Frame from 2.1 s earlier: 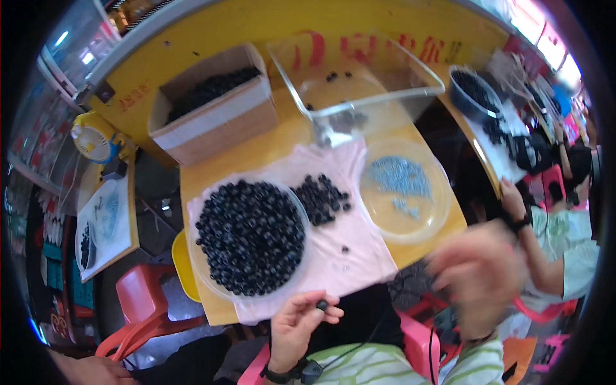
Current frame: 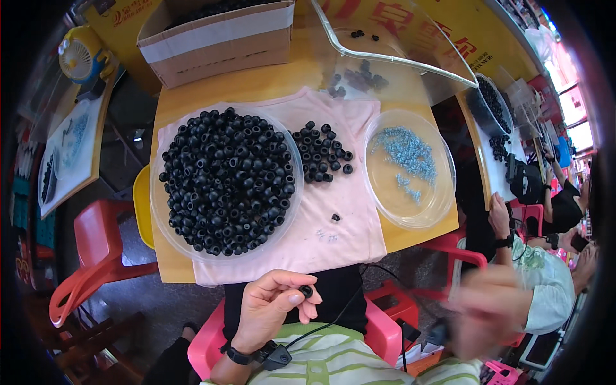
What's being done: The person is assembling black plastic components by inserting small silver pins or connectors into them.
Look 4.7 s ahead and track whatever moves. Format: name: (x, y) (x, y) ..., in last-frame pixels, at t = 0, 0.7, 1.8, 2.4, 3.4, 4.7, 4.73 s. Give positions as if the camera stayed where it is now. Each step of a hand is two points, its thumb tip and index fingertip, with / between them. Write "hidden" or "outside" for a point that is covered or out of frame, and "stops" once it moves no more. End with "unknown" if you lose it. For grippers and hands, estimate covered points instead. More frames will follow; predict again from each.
black round plastic shell: (305, 291) (310, 284) (322, 274) (319, 285) (312, 278) (342, 279) (341, 279)
small black plastic plunger: (336, 218) (336, 218) (336, 218) (342, 217) hidden (348, 273) (347, 273)
left hand: (297, 292)/(306, 279) (301, 287)/(310, 272) (317, 278)/(321, 267) (311, 288)/(313, 278) (302, 282)/(310, 268) (330, 284)/(335, 273) (330, 283)/(335, 273)
right hand: (435, 284)/(441, 259) (347, 265)/(346, 252) (354, 240)/(357, 220) (345, 224)/(349, 218) (347, 243)/(350, 233) (358, 279)/(353, 266) (357, 279)/(353, 265)

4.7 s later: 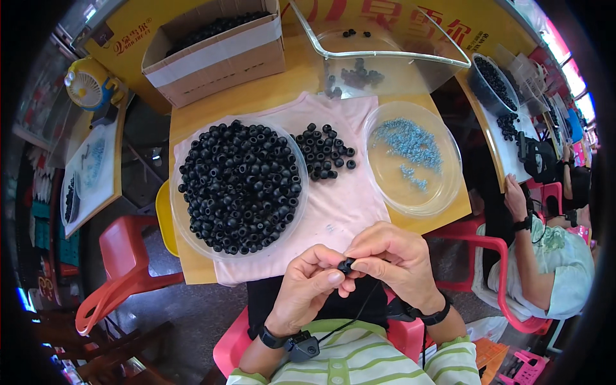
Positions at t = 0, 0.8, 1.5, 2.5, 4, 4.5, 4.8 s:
black round plastic shell: (344, 268) (337, 231) hidden hidden hidden hidden hidden
black round plastic shell: hidden hidden hidden (288, 231) (340, 243) (335, 246) (332, 248)
left hand: (334, 273)/(339, 263) (311, 254)/(316, 240) (286, 222)/(279, 209) (291, 243)/(283, 224) (334, 246)/(337, 236) (327, 241)/(333, 230) (326, 250)/(331, 237)
right hand: (358, 267)/(353, 253) (350, 237)/(353, 214) (375, 30)/(397, 31) (336, 233)/(337, 227) (354, 256)/(355, 237) (358, 265)/(357, 238) (416, 223)/(420, 216)

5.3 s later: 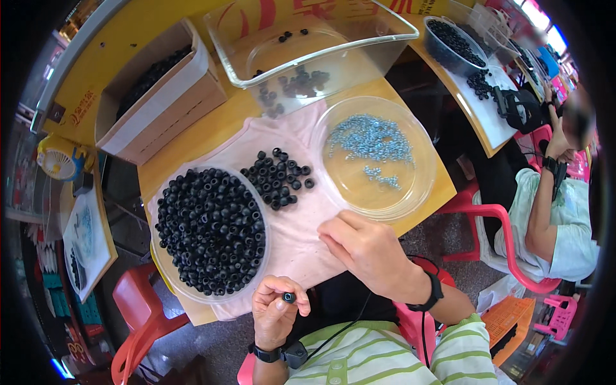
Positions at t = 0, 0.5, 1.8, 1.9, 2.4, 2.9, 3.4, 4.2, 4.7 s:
black round plastic shell: (289, 297) (282, 306) (321, 326) hidden hidden hidden (305, 321) (298, 319) (296, 317)
left hand: (281, 301)/(287, 289) (274, 311)/(280, 300) (317, 337)/(326, 322) (331, 338)/(343, 317) (283, 273)/(265, 234) (294, 340)/(303, 319) (298, 324)/(307, 314) (291, 324)/(299, 313) (289, 320)/(297, 311)
right hand: (330, 240)/(330, 236) (299, 213)/(298, 202) (257, 241)/(245, 237) (265, 233)/(250, 228) (283, 166)/(268, 167) (263, 224)/(248, 218) (261, 243)/(261, 238) (255, 255)/(254, 253) (278, 250)/(273, 245)

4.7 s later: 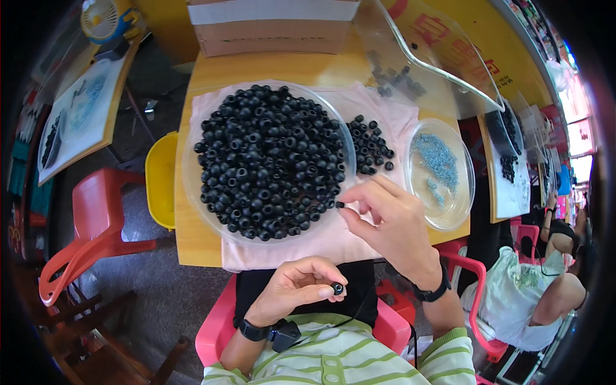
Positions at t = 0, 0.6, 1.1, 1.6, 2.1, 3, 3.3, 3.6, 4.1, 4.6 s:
black round plastic shell: (337, 288) (346, 283) (345, 271) (364, 249) (371, 243) (376, 246) (380, 248) (379, 250) (387, 271) (478, 112)
small black plastic plunger: (340, 204) (367, 224) (372, 228) (377, 233) (382, 238) (394, 237) (389, 241) (387, 244) hidden hidden
left hand: (328, 290)/(339, 282) (341, 284)/(343, 275) (340, 272)/(344, 262) (357, 250)/(364, 240) (364, 245)/(370, 235) (368, 251)/(375, 238) (370, 252)/(374, 239) (368, 255)/(371, 249) (372, 274)/(377, 263) (340, 241)/(362, 249)
right hand: (349, 211)/(353, 204) (376, 235)/(379, 224) (369, 235)/(371, 226) (384, 252)/(388, 233) (385, 247)/(386, 234) (402, 240)/(395, 232) (396, 244)/(391, 236) (390, 253)/(393, 239) (390, 271)/(402, 267) (478, 130)/(489, 117)

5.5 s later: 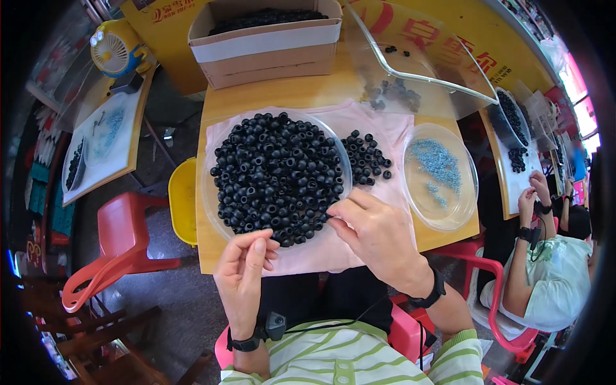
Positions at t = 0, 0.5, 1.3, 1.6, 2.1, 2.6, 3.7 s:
black round plastic shell: hidden hidden (376, 235) (378, 237) (349, 230) (342, 238) (365, 249)
small black plastic plunger: hidden hidden hidden (390, 236) (382, 229) (371, 230) (371, 230)
left hand: (259, 243)/(266, 232) (273, 239)/(281, 228) (370, 244)/(370, 226) (372, 245)/(374, 228) (347, 238)/(345, 222) (341, 242)/(338, 230) (362, 252)/(361, 240)
right hand: (338, 224)/(340, 217) (308, 211)/(309, 206) (389, 243)/(391, 231) (393, 242)/(399, 236) (388, 240)/(393, 235) (378, 238)/(382, 236) (439, 207)/(443, 204)

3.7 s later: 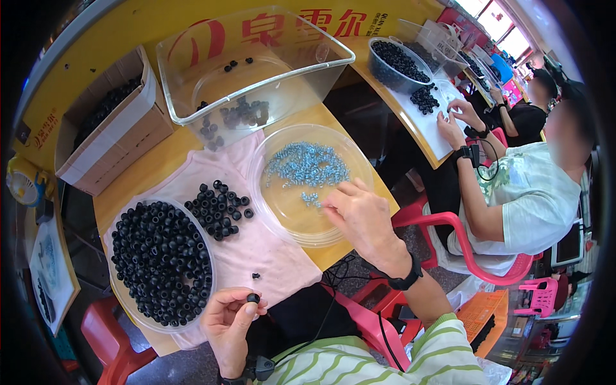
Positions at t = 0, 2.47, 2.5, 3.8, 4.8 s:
left hand: (252, 303)/(245, 292) (265, 286)/(259, 272) (266, 285)/(259, 271) (254, 286)/(262, 287) (259, 287)/(253, 280)
right hand: (330, 211)/(332, 206) (271, 273)/(269, 271) (271, 273)/(269, 271) (270, 286)/(267, 278) (269, 285)/(267, 275)

